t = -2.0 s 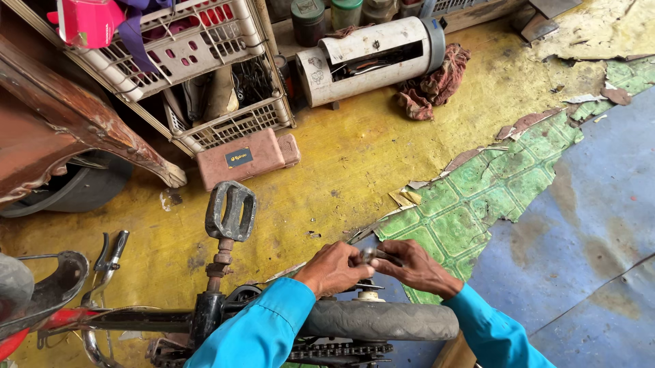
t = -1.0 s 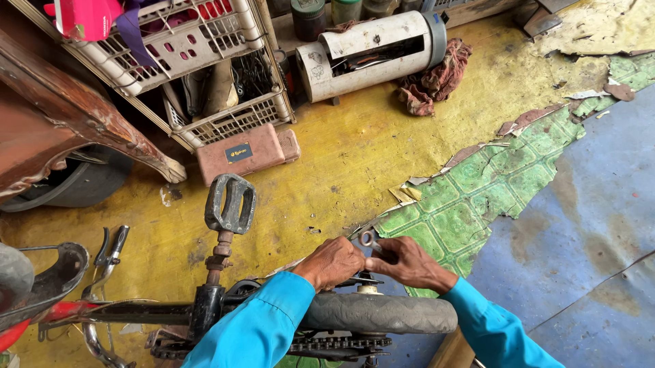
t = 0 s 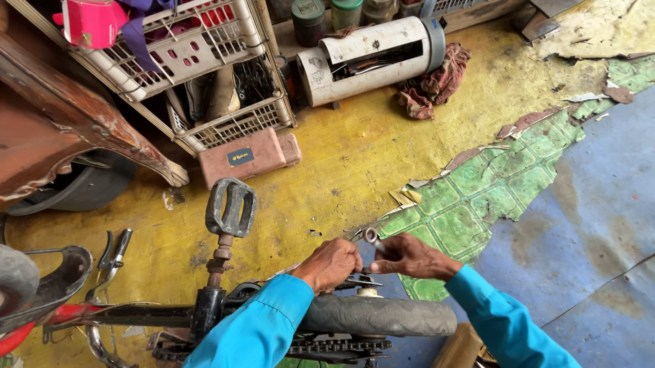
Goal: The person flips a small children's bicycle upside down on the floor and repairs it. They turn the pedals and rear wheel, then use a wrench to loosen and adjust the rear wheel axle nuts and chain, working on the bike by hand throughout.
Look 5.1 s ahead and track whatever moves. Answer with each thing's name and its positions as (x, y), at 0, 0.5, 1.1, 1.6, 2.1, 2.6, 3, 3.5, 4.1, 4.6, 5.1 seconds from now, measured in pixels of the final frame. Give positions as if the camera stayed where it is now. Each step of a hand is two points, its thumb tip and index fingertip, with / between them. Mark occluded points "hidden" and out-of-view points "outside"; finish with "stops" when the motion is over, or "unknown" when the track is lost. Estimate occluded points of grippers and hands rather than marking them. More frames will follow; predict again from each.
left hand: (350, 260)/(357, 270) (356, 258)/(352, 266) (356, 260)/(363, 271) (356, 258)/(355, 264) (361, 259)/(348, 273) (369, 284)/(352, 283) (370, 274)/(343, 281) (367, 273)/(340, 277) (359, 272)/(337, 274) stops
right hand: (370, 270)/(394, 268) (373, 261)/(389, 260) (362, 268)/(387, 268) (362, 270)/(381, 276) (365, 271)/(384, 273) (367, 268)/(381, 276) (367, 265)/(381, 272) (369, 258)/(383, 269) (367, 267)/(371, 276) (368, 268)/(366, 270) (367, 264)/(373, 273)

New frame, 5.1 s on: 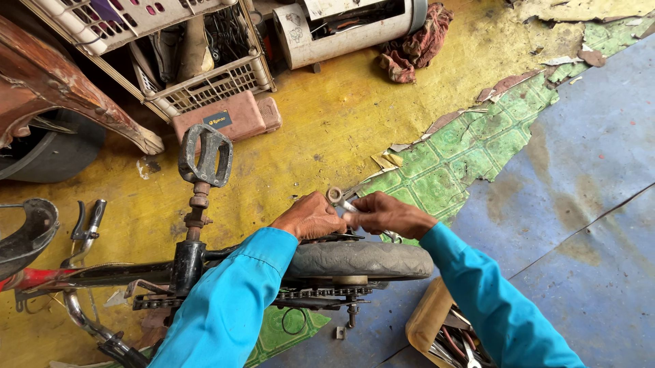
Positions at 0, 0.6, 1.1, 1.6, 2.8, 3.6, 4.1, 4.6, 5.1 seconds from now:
small black and red children's bicycle: (187, 271) (187, 271) (187, 271) (187, 270) (182, 283) (191, 281) stops
silver ring wrench: (350, 208) (351, 204) (373, 205) hidden (447, 234) (423, 307) (392, 300) (388, 294) (402, 315)
left hand: (342, 229)/(322, 231) (341, 229)/(328, 232) (341, 230)/(350, 224) (349, 220)/(345, 223) (323, 273)/(289, 239) (320, 338)/(317, 325) (343, 308)/(341, 291) (358, 302)/(356, 280) (360, 290)/(362, 283)
right hand: (347, 221)/(353, 231) (346, 224)/(349, 229) (365, 223)/(370, 227) (404, 274)/(403, 248) (424, 254)/(422, 229) (407, 295)/(400, 286) (374, 295)/(369, 280) (373, 294)/(364, 280) (397, 280)/(393, 275)

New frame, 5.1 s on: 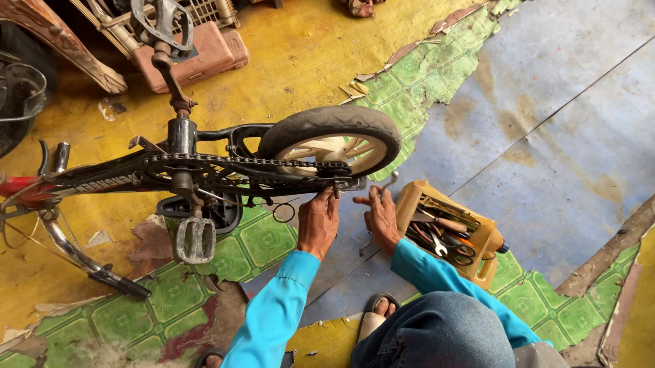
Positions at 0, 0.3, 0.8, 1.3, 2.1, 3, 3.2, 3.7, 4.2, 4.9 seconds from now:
silver ring wrench: (377, 213) (356, 221) (357, 218) (358, 216) (362, 217) (360, 215) (357, 214) (364, 205) (371, 113) (323, 103)
left hand: (338, 194)/(339, 190) (336, 196)/(338, 188) (330, 200)/(331, 187) (333, 203)/(322, 195) (329, 196)/(329, 188) (343, 199)/(340, 194) (349, 201)/(350, 187) (353, 195)/(348, 189) (339, 197)/(335, 192) (338, 204)/(333, 197)
right hand: (370, 181)/(366, 183) (352, 172)/(345, 184) (349, 175)/(347, 184) (346, 178)/(347, 185) (349, 176)/(347, 185) (347, 178)/(350, 186) (342, 186)/(343, 183) (353, 180)/(353, 179) (357, 114)/(352, 120) (316, 116)/(330, 130)

